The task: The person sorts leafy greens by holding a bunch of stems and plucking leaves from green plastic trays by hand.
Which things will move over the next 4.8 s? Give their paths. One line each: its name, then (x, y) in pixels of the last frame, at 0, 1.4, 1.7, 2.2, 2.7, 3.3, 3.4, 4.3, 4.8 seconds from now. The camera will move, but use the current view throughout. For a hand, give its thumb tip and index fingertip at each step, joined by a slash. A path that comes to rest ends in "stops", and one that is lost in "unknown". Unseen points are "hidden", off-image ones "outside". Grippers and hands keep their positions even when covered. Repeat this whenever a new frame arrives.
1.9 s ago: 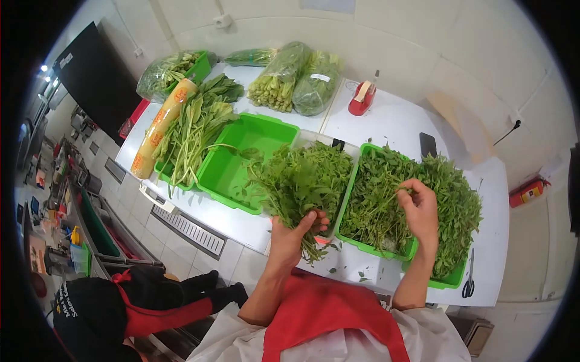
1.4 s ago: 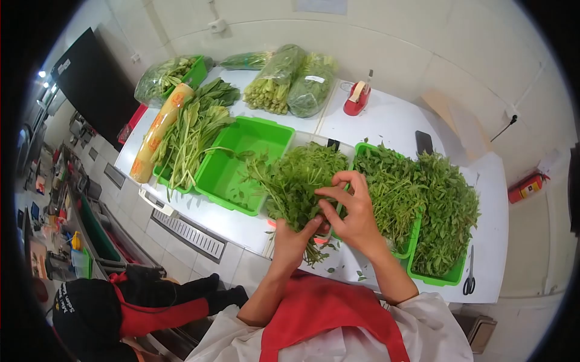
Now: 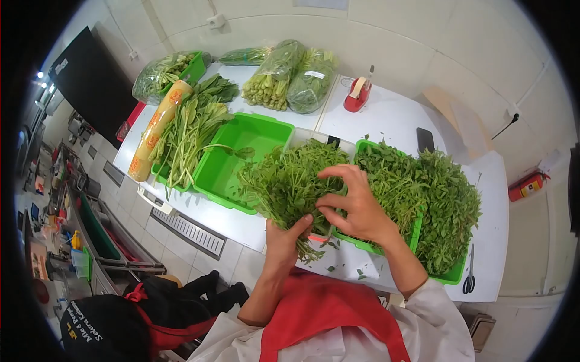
bunch of leafy green stems: (281, 195) (249, 198) (246, 195) (275, 189) (306, 185) (323, 189) (328, 189) (309, 187) (287, 187)
left hand: (311, 215)/(302, 203) (280, 209)/(270, 202) (275, 208)/(265, 199) (304, 208)/(300, 196) (331, 208)/(328, 194) (350, 215)/(345, 200) (355, 217)/(348, 202) (336, 211)/(329, 200) (317, 209)/(310, 200)
right hand: (328, 209)/(326, 202) (326, 170)/(328, 150) (302, 220)/(295, 205) (315, 204)/(314, 191) (360, 192)/(359, 186) (380, 185)/(378, 178) (376, 187)/(376, 179) (348, 205)/(351, 204) (332, 200)/(332, 183)

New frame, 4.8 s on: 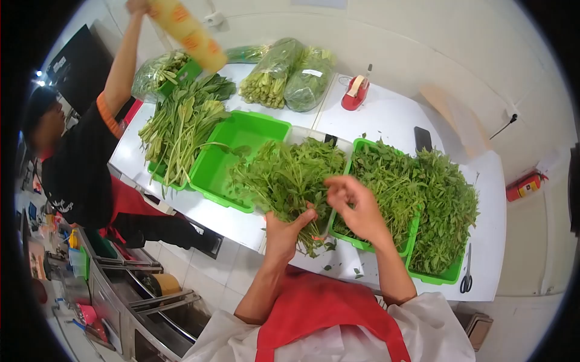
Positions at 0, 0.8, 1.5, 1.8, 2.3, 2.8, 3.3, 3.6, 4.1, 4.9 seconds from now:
bunch of leafy green stems: (283, 186) (289, 185) (298, 187) (313, 197) (304, 194) (336, 228) (284, 199) (291, 197) (300, 198) (330, 202)
left hand: (314, 208)/(307, 199) (318, 208)/(315, 197) (319, 203)/(318, 205) (326, 207)/(336, 206) (307, 219)/(310, 209) (309, 211)/(313, 213) (303, 218)/(310, 222) (321, 217)/(320, 217) (328, 218)/(324, 216) (351, 223)/(344, 229)
right hand: (329, 199)/(328, 182) (400, 182)/(391, 181) (425, 172)/(424, 170) (376, 225)/(372, 224) (226, 279)/(188, 272) (180, 291)/(159, 293) (351, 201)/(347, 198) (328, 211)/(331, 202) (350, 179)/(339, 176) (405, 174)/(401, 174)

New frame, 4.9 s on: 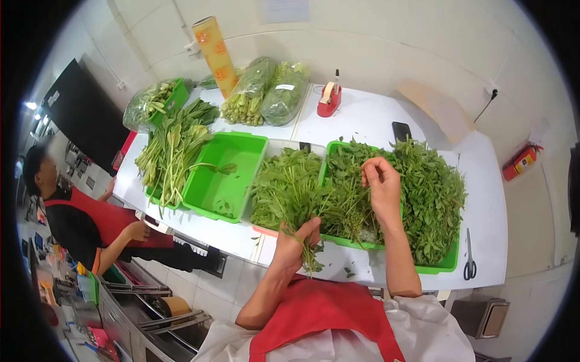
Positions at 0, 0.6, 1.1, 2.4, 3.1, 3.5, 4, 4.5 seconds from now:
bunch of leafy green stems: (295, 199) (303, 200) (316, 193) (312, 195) (313, 189) (307, 190) (301, 189) (286, 191)
left hand: (318, 217)/(311, 223) (328, 220)/(325, 219) (329, 215)/(321, 211) (334, 214)/(330, 218) (333, 209)/(330, 209) (330, 210)/(325, 208) (329, 212)/(324, 208) (312, 212)/(308, 207)
right hand: (365, 163)/(361, 165) (340, 203)/(343, 197) (352, 193)/(353, 185) (371, 187)/(368, 175) (351, 189)/(354, 185) (368, 176)/(370, 174) (340, 197)/(344, 192) (323, 199)/(325, 191)

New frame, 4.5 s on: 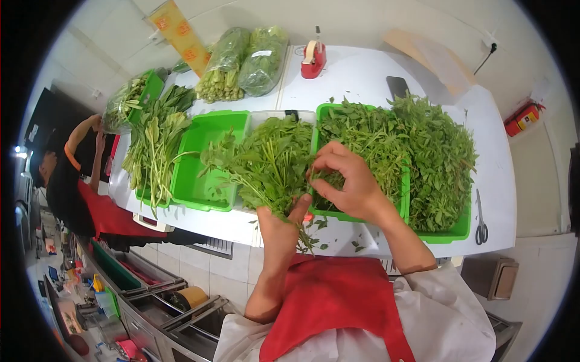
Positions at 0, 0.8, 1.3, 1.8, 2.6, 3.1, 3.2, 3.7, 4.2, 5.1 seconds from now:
bunch of leafy green stems: (272, 174) (212, 202) (230, 185) (258, 178) (256, 184) (208, 198) (202, 203) (221, 194) (245, 182) (271, 180)
left hand: (307, 194)/(301, 189) (255, 212)/(249, 208) (272, 200)/(264, 196) (295, 197)/(290, 192) (288, 201)/(288, 198) (238, 205)/(242, 205) (235, 206)/(239, 206) (258, 205)/(252, 198) (278, 196)/(275, 191) (304, 199)/(297, 193)
right hand: (316, 179)/(318, 169) (287, 150)/(285, 146) (278, 190)/(278, 179) (327, 183)/(327, 168) (297, 185)/(300, 173) (283, 143)/(286, 136) (286, 152)/(284, 143) (270, 148)/(268, 142) (323, 149)/(315, 140) (339, 172)/(339, 156)

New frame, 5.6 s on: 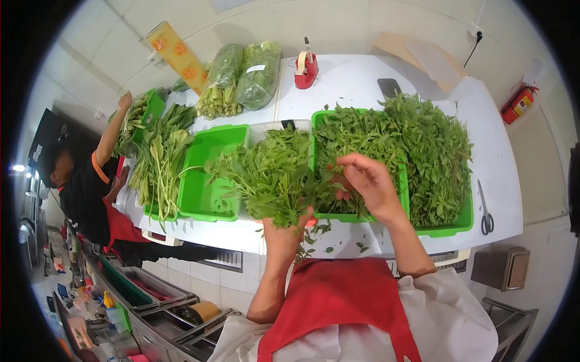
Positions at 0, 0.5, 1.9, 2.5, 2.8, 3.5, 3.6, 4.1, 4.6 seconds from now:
bunch of leafy green stems: (276, 186) (278, 188) (296, 183) (255, 193) (241, 203) (246, 200) (251, 199) (249, 196) (233, 209)
left hand: (310, 205)/(301, 197) (307, 208)/(304, 195) (324, 207)/(325, 197) (284, 207)/(284, 210) (272, 214)/(270, 211) (280, 211)/(271, 210) (283, 213)/(276, 212) (284, 210)/(278, 207) (264, 220)/(261, 218)
right hand: (341, 170)/(336, 165) (344, 171)/(341, 170) (348, 170)/(347, 156) (318, 131)/(319, 124) (284, 169)/(277, 156) (313, 145)/(316, 143) (342, 140)/(341, 136) (299, 204)/(291, 199) (278, 148)/(271, 137)

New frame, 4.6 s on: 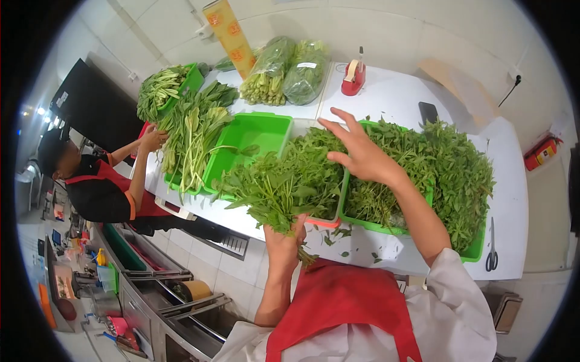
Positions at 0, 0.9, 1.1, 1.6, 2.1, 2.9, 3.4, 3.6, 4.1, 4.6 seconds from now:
bunch of leafy green stems: (274, 195) (312, 178) (314, 176) (308, 175) (330, 187) (332, 171) (317, 174) (318, 173) (318, 173) (322, 176)
left hand: (303, 211)/(300, 209) (334, 198)/(341, 192) (336, 199)/(341, 192) (333, 208)/(334, 195) (342, 207)/(344, 213) (328, 198)/(342, 203) (313, 196)/(330, 205) (327, 197)/(332, 210) (331, 197)/(330, 211) (338, 200)/(338, 208)
right hand: (331, 146)/(327, 135) (422, 151)/(421, 152) (425, 151)/(423, 152) (336, 193)/(339, 182) (341, 174)/(345, 164) (364, 171)/(357, 172) (362, 168)/(361, 143) (362, 166)/(362, 141) (374, 171)/(372, 138) (363, 171)/(368, 141)

